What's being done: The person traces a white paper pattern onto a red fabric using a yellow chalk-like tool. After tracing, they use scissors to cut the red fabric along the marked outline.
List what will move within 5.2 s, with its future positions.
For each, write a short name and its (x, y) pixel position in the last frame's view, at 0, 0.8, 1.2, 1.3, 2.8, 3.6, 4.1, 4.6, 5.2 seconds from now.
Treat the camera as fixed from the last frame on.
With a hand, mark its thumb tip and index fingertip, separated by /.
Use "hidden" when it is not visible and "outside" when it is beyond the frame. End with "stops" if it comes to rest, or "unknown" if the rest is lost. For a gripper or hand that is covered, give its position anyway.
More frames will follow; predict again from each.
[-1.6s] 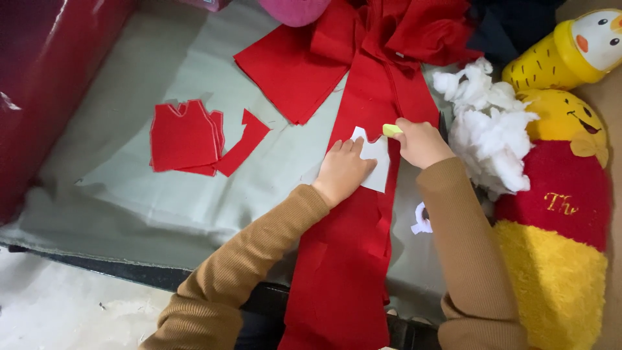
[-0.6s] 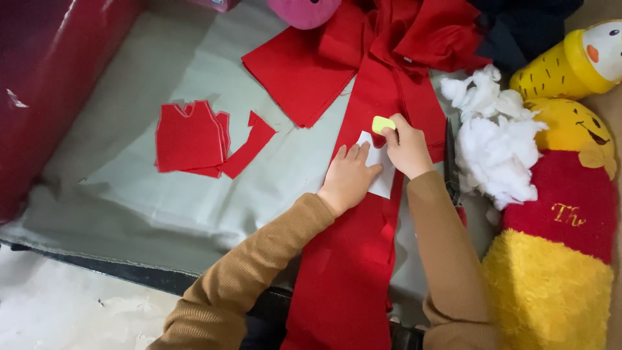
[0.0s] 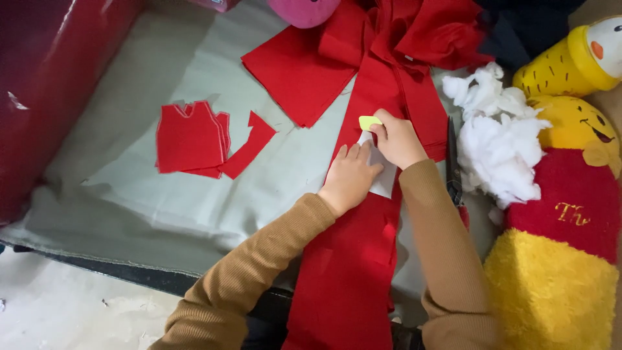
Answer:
yellow tailor's chalk: (369, 122) (386, 118) (379, 121) (377, 122) (370, 128) hidden hidden hidden hidden
left hand: (370, 170)/(376, 170) (376, 170)/(379, 168) (379, 171)/(380, 165) (380, 173)/(381, 164) (386, 182)/(380, 163) (384, 186)/(382, 173) (380, 192)/(379, 181) (377, 197)/(376, 190) (387, 191)/(385, 187)
right hand: (371, 125)/(376, 128) (386, 125)/(389, 126) (376, 123)/(379, 111) (373, 123)/(377, 112) (366, 134)/(370, 127) (355, 148)/(360, 141) (347, 161)/(354, 152) (343, 164)/(351, 156) (355, 161)/(361, 154)

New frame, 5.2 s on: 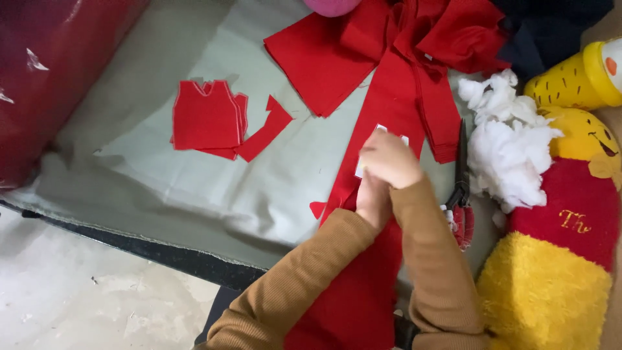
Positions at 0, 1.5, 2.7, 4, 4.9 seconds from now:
white paper pattern: (361, 168) (361, 168) (361, 168) (388, 155) (308, 120)
yellow tailor's chalk: hidden (365, 156) (397, 141) (429, 168) (429, 168)
large scissors with wrapped handles: (461, 188) (461, 188) (461, 188) (454, 189) (447, 179)
left hand: (389, 189)/(387, 185) (340, 182)/(344, 165) (396, 188)/(395, 168) (388, 190)/(385, 160) (306, 122)/(296, 94)
right hand: (365, 156)/(370, 150) (360, 159)/(367, 155) (403, 137)/(404, 133) (434, 218)/(456, 211) (447, 209)/(436, 211)

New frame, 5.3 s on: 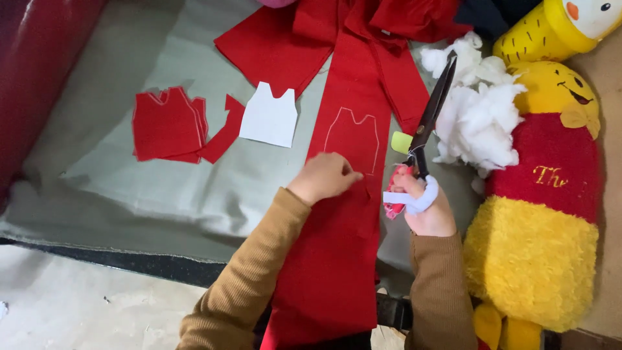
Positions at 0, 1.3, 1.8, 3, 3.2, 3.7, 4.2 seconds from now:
large scissors with wrapped handles: (418, 148) (411, 155) (415, 165) (425, 170) (413, 164) (402, 160) (392, 169)
long red fabric strip: (345, 204) (348, 195) (349, 154) (326, 181) stops
left hand: (356, 171)/(348, 176) (360, 152)/(359, 149) (362, 158)/(346, 166) (334, 145)/(327, 128) (340, 148)/(330, 128) (341, 153)/(332, 145) (338, 162)/(329, 155)
right hand: (400, 176)/(399, 173) (434, 173)/(394, 182) (425, 198)/(418, 203) (468, 175)/(452, 189) (449, 165)/(436, 184) (432, 160)/(422, 179) (420, 170)/(409, 191)

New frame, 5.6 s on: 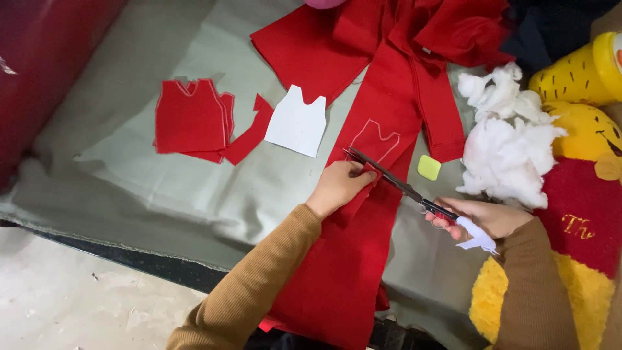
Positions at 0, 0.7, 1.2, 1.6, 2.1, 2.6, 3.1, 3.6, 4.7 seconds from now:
right hand: (442, 202)/(431, 222) (439, 202)/(429, 222) (442, 202)/(430, 219) (446, 198)/(433, 215) (446, 197)/(435, 214) (439, 197)/(429, 212) (438, 196)/(428, 212) (436, 194)/(426, 209) (445, 211)/(430, 217)

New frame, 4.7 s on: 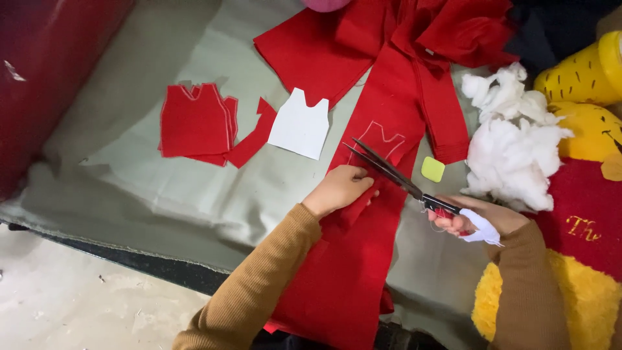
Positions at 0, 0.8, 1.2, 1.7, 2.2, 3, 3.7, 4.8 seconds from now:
large scissors with wrapped handles: (415, 192) (450, 156) (448, 155) (432, 204) (414, 215) (409, 214) (405, 206) (405, 208)
long red fabric strip: (373, 212) (368, 211) (368, 211) (376, 219) (385, 207) (383, 214) stops
small red fabric offcut: hidden (368, 189) (306, 117) (302, 136) stops
left hand: (369, 183)/(371, 188) (367, 184)/(372, 173) (354, 150)/(341, 132) (390, 166)/(379, 178) (392, 148)/(397, 160) (411, 165)/(391, 180) (402, 158)/(386, 165) (406, 162)/(396, 176)
right hand: (448, 212)/(433, 218) (490, 173)/(441, 191) (470, 171)/(429, 183) (464, 226)/(413, 233) (439, 242)/(398, 250) (423, 238)/(387, 244) (417, 224)/(385, 230) (420, 226)/(387, 236)

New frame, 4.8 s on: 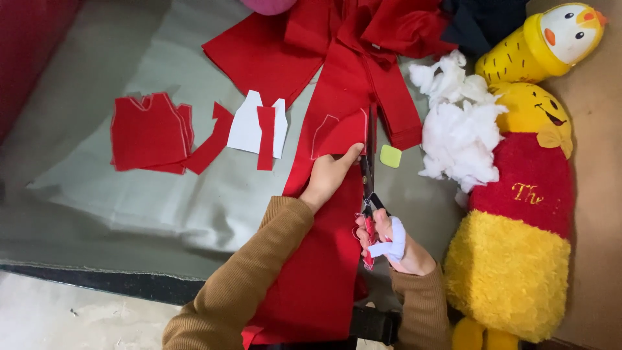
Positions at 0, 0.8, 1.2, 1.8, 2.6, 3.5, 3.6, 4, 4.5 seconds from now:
large scissors with wrapped handles: (369, 192) (369, 194) (369, 194) (369, 194) (370, 195) (382, 192) stops
long red fabric strip: (343, 199) (342, 200) (342, 201) (342, 201) (344, 199) (369, 194) stops
right hand: (384, 207)/(357, 222) (380, 208)/(359, 232) (379, 208)/(359, 242) (378, 207)/(359, 239) (376, 213)/(358, 224) (385, 216)/(374, 228) (386, 215)/(377, 229) (382, 214)/(378, 229) (380, 216)/(371, 225)

